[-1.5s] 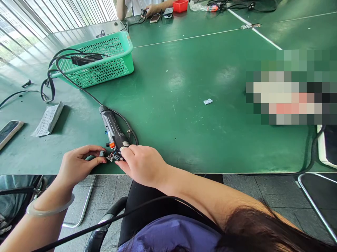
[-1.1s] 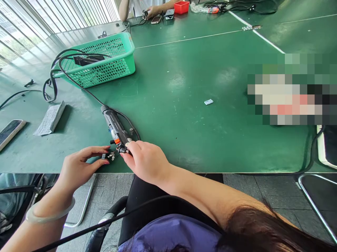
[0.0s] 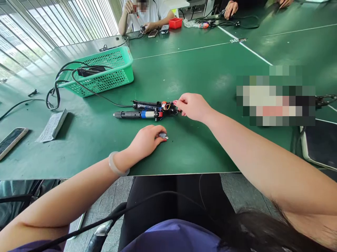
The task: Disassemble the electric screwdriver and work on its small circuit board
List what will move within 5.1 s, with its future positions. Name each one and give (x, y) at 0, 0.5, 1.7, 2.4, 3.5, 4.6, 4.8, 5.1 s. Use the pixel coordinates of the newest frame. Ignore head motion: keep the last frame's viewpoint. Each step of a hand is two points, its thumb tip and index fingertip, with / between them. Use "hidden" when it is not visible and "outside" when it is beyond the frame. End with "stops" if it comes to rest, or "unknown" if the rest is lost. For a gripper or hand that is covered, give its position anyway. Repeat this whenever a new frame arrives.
black electric screwdriver: (150, 110) (153, 107) (152, 107) (152, 107) (155, 107) (117, 95) (103, 90) (113, 95)
small blue-grey circuit board module: (163, 135) (176, 128) (171, 125) (174, 124) (177, 126) stops
left hand: (164, 138)/(164, 135) (180, 134)/(178, 129) (175, 130)/(171, 123) (175, 127)/(169, 122) (152, 115)/(161, 101) (129, 99)/(121, 96) (125, 92)/(106, 83) (132, 92)/(111, 78)
right hand: (174, 102)/(179, 108) (180, 101)/(183, 105) (177, 124)/(174, 123) (177, 128)/(176, 127) (181, 129)/(181, 127) stops

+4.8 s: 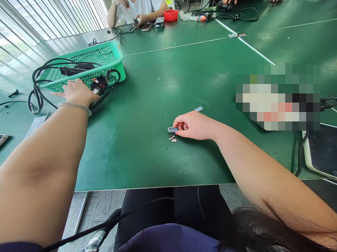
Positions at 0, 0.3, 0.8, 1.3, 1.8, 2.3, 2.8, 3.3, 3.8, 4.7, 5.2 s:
black electric screwdriver: (88, 92) (100, 97) (101, 99) (100, 101) (101, 101) (98, 98) (96, 102) stops
small blue-grey circuit board module: (173, 130) (173, 130) (173, 130) (173, 130) (173, 129) (173, 131) (173, 130) (172, 131) (165, 126) (170, 128) (169, 126)
left hand: (114, 94)/(93, 84) (122, 94)/(98, 79) (122, 103)/(112, 98) (106, 107)/(96, 98) (110, 109)/(98, 102) (112, 100)/(110, 93) (149, 112)/(154, 111) (171, 134)/(172, 129) (165, 129)/(165, 126) (169, 131)/(171, 125) (171, 132)/(171, 124)
right hand: (177, 134)/(176, 132) (177, 134)/(176, 133) (177, 133)/(176, 132) (178, 134)/(176, 132) (177, 134)/(176, 132) (178, 134)/(176, 132) (176, 135)/(175, 132) (176, 135)/(176, 133) (175, 139)/(175, 139) (175, 125)/(174, 128) (173, 125)/(173, 127)

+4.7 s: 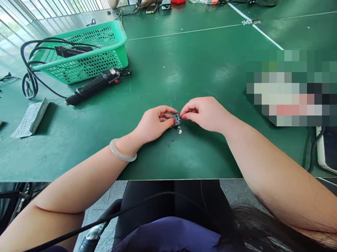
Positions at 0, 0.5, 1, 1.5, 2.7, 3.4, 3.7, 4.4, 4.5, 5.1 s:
small blue-grey circuit board module: (176, 119) (176, 116) (175, 116) (175, 115) (175, 113) stops
left hand: (175, 122)/(178, 115) (178, 122)/(177, 114) (177, 121)/(176, 114) (178, 121)/(176, 113) (177, 120)/(175, 111) (178, 120)/(177, 109) (176, 119)/(178, 108) (178, 118)/(178, 110) stops

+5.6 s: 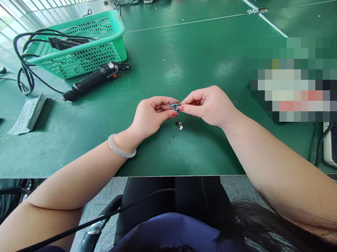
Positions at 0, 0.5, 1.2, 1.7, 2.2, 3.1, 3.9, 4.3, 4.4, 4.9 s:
right hand: (178, 109)/(180, 111) (179, 109)/(181, 111) (177, 111)/(180, 113) (177, 114)/(179, 116) (179, 122)/(180, 124) (182, 128)/(182, 130) (180, 107)/(178, 109) (174, 113)/(177, 112) stops

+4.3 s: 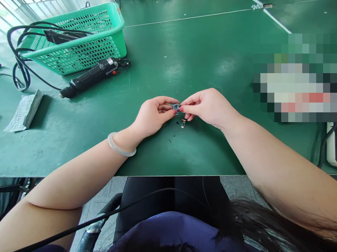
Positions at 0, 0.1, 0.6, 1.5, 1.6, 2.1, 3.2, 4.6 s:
right hand: (175, 111)/(178, 110) (175, 111)/(179, 110) (175, 110)/(179, 109) (173, 112)/(177, 111) (174, 110)/(178, 109) (176, 107)/(179, 108) (175, 107)/(178, 107) (176, 103)/(178, 104)

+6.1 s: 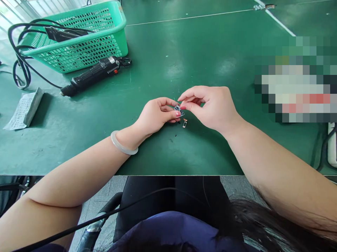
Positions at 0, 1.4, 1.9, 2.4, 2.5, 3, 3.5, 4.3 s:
small blue-grey circuit board module: (179, 111) (178, 110) (178, 111) (178, 111) (178, 111) (179, 111) (174, 102) (175, 108)
left hand: (184, 113)/(178, 108) (181, 110)/(178, 107) (183, 113)/(178, 109) (183, 113)/(178, 110) (183, 113)/(177, 109) (184, 113)/(178, 110) (175, 100)/(172, 102) (182, 105)/(174, 109)
right hand: (183, 105)/(178, 104) (184, 107)/(183, 111) (184, 113)/(185, 116) (181, 109)/(182, 113) (181, 107)/(182, 110) (178, 108)/(181, 109) (178, 122)/(179, 123) (178, 105)/(177, 108)

